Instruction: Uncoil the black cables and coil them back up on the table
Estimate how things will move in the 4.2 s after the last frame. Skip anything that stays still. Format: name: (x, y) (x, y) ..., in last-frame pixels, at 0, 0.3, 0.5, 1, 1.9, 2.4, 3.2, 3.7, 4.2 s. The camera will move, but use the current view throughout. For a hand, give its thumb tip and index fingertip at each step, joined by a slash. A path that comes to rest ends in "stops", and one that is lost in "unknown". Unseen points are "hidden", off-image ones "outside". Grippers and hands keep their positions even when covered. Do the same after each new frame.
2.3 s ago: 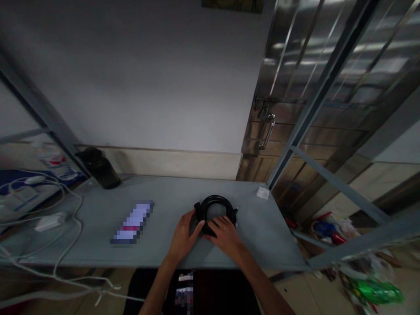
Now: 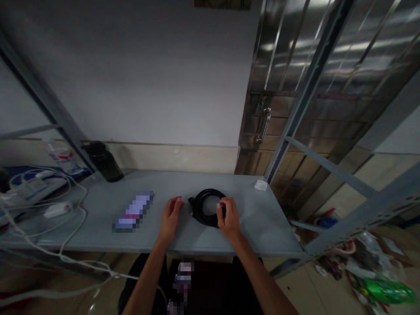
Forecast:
black cable: (209, 207) (209, 206) (209, 206) (209, 206) (225, 196) (224, 195) (226, 195) (229, 192) (250, 140)
right hand: (219, 206)/(219, 206) (218, 206)/(217, 206) (219, 206)/(218, 205) (223, 204)/(223, 203) (217, 213)/(226, 206) (220, 209)/(224, 206) (224, 205)/(226, 205) (227, 201)/(227, 204) (271, 117)/(262, 136)

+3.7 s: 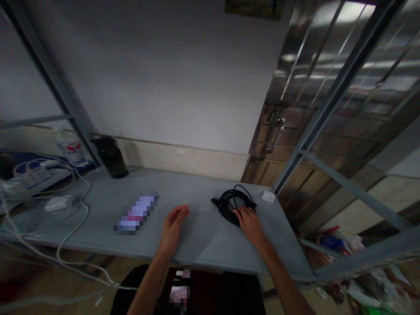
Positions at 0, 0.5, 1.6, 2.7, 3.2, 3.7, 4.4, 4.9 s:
black cable: (238, 201) (278, 153) (198, 207) (244, 197) (185, 220) (191, 214) (191, 213) (185, 207)
left hand: (186, 209)/(187, 208) (185, 209)/(187, 209) (179, 208)/(179, 210) (165, 210)/(170, 206) (165, 214)/(171, 207) (175, 214)/(161, 207) (195, 229)/(195, 224) (188, 222)/(191, 220)
right hand: (236, 211)/(235, 214) (305, 132)/(288, 150) (207, 212)/(210, 221) unknown

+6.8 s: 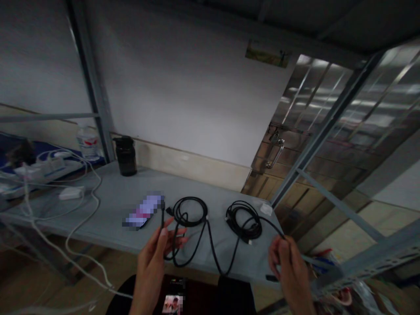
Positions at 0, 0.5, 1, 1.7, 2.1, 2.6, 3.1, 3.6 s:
black cable: (217, 245) (227, 263) (223, 240) (206, 234) (201, 202) (194, 207) stops
left hand: (168, 230)/(171, 221) (124, 234)/(131, 230) (156, 231)/(162, 225) (193, 229)/(195, 219) (187, 203)/(188, 197) (184, 205)/(176, 197) (179, 209)/(183, 199) (185, 207)/(183, 198)

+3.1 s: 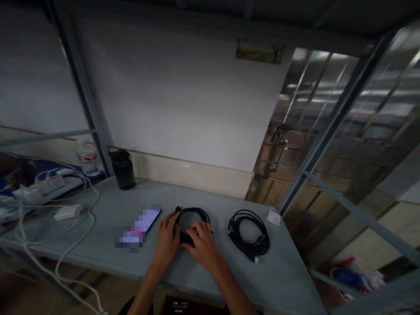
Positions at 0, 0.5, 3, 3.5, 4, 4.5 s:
black cable: (249, 234) (248, 232) (225, 244) (219, 244) (213, 243) (192, 266)
left hand: (176, 225)/(181, 212) (182, 223)/(180, 212) (161, 251)/(176, 240) unknown
right hand: (180, 246)/(185, 234) (242, 248)/(242, 239) (328, 215)/(311, 212) unknown

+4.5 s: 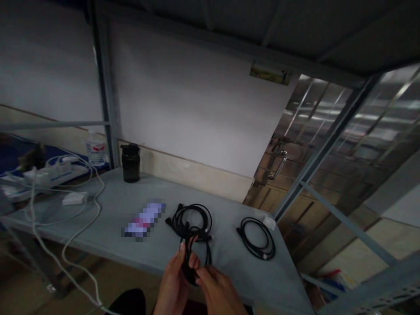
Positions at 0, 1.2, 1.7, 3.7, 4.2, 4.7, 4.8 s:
black cable: (196, 255) (195, 220) (195, 220) (191, 216) stops
black cable: (256, 238) (256, 238) (256, 235) (240, 242) (254, 261) (247, 249) (230, 251)
left hand: (187, 245)/(194, 251) (194, 228)/(196, 223) (198, 239)/(200, 227) (163, 242)/(164, 231) (134, 246)/(134, 240) (155, 242)/(154, 237) (166, 242)/(165, 236)
right hand: (194, 295)/(185, 270) (217, 235)/(214, 223) (245, 245)/(247, 244) (338, 250)/(320, 269) unknown

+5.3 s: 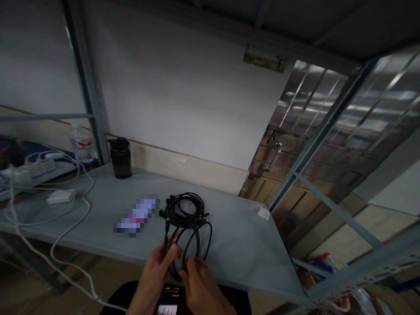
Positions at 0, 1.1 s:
black cable: (190, 247) (189, 213)
left hand: (177, 243)/(179, 235) (184, 208)/(177, 198)
right hand: (176, 281)/(178, 271) (175, 236)/(187, 220)

